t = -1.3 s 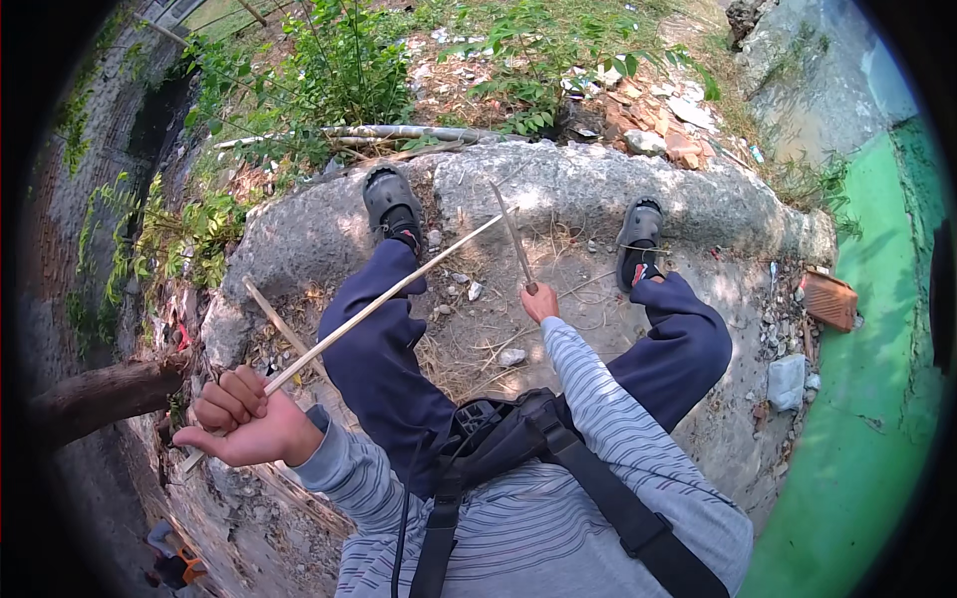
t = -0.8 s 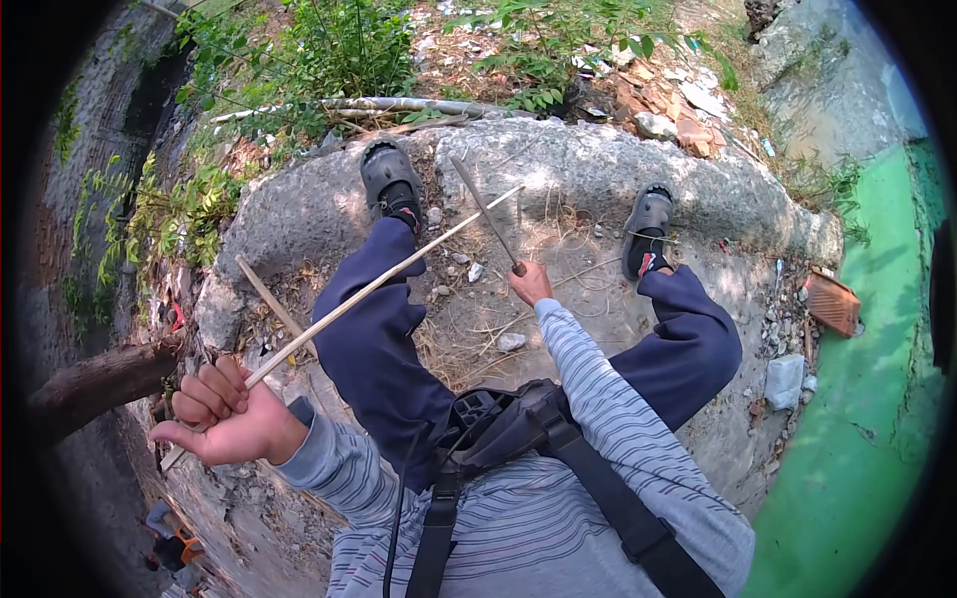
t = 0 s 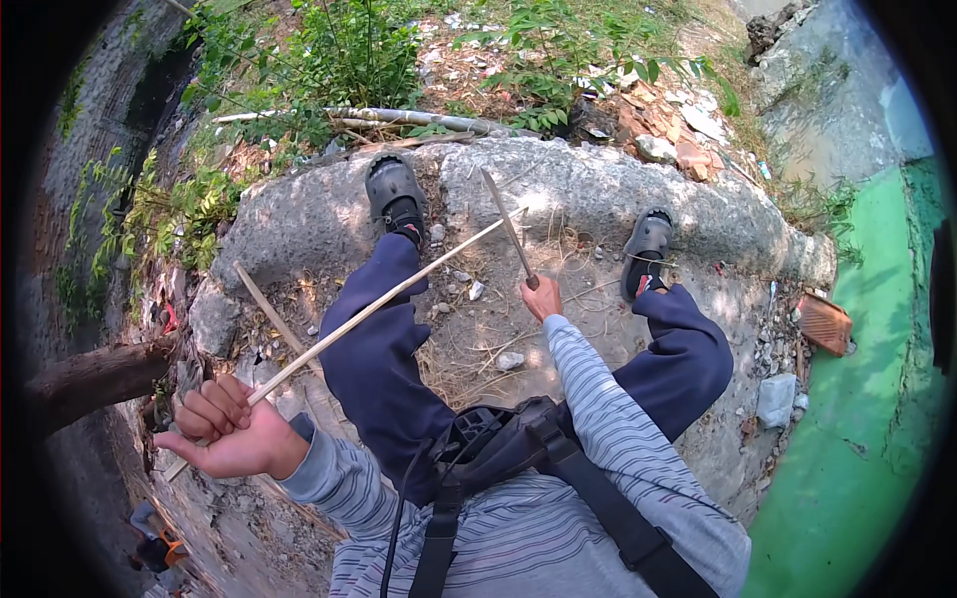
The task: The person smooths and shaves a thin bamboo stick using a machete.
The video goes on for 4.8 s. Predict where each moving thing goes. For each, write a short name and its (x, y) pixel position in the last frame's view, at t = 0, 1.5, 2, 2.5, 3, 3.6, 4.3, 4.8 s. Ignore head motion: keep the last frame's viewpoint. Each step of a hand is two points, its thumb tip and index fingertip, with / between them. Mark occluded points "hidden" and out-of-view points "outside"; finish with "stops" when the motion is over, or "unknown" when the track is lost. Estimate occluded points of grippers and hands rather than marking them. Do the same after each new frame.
thin bamboo stick: (383, 299) (333, 387) (333, 464) (337, 436) (353, 411) (353, 413) (357, 385) (380, 431)
machete: (510, 230) (537, 243) (540, 254) (530, 248) (539, 268) (528, 254) (440, 252) (416, 266)
left hand: (153, 442)/(211, 444) (164, 458)/(233, 453) (191, 510)/(248, 493) (213, 481)/(265, 469) (225, 471)/(279, 452) (231, 502)/(287, 469) (224, 464)/(286, 466) (272, 526)/(320, 496)
right hand: (521, 285)/(526, 288) (541, 289)/(550, 297) (537, 299)/(545, 304) (527, 296)/(540, 296) (534, 304)/(549, 307) (522, 303)/(531, 309) (463, 325)/(474, 324) (460, 342)/(473, 335)

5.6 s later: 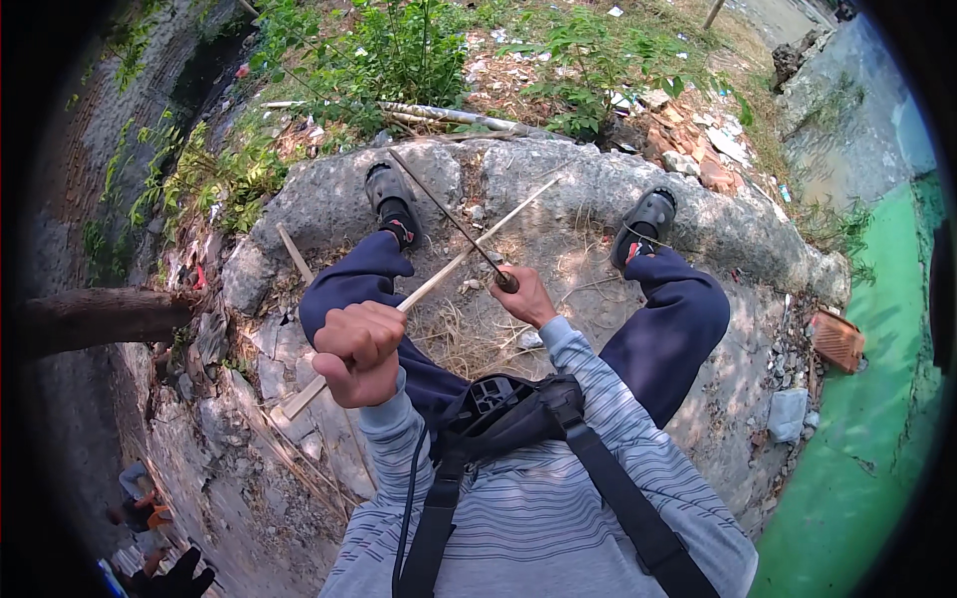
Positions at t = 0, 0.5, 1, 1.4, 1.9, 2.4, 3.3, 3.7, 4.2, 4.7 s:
thin bamboo stick: (428, 286) (433, 286) (443, 289) (429, 295) (425, 303) (422, 301) (411, 303) (406, 319) (405, 306) (399, 307)
machete: (453, 220) (451, 216) (480, 202) (471, 212) (495, 208) (478, 210) (464, 224) (446, 238) (475, 215) (455, 222)
left hand: (303, 365)/(355, 367) (324, 354)/(362, 358) (332, 352)/(369, 365) (289, 365)/(343, 378) (289, 357)/(345, 378) (284, 341)/(338, 368) (237, 385)/(308, 375) (228, 408)/(305, 398) (226, 405)/(302, 391) (224, 404)/(298, 392)
right hand: (491, 286)/(497, 281) (496, 282)/(500, 277) (510, 274)/(516, 272) (501, 287)/(512, 288) (503, 279)/(514, 284) (494, 287)/(510, 292) (481, 302)/(490, 302) (477, 309)/(489, 306) (491, 291)/(504, 296) (482, 289)/(495, 294)

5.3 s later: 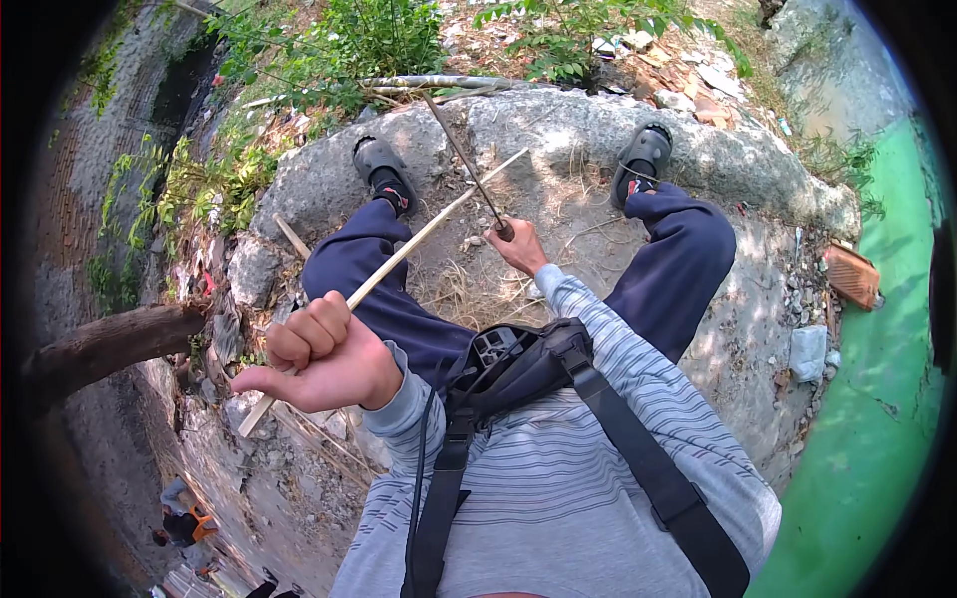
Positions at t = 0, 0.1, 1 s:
right hand: (487, 234)/(497, 235) (484, 237)/(495, 236) (497, 211)/(498, 239)

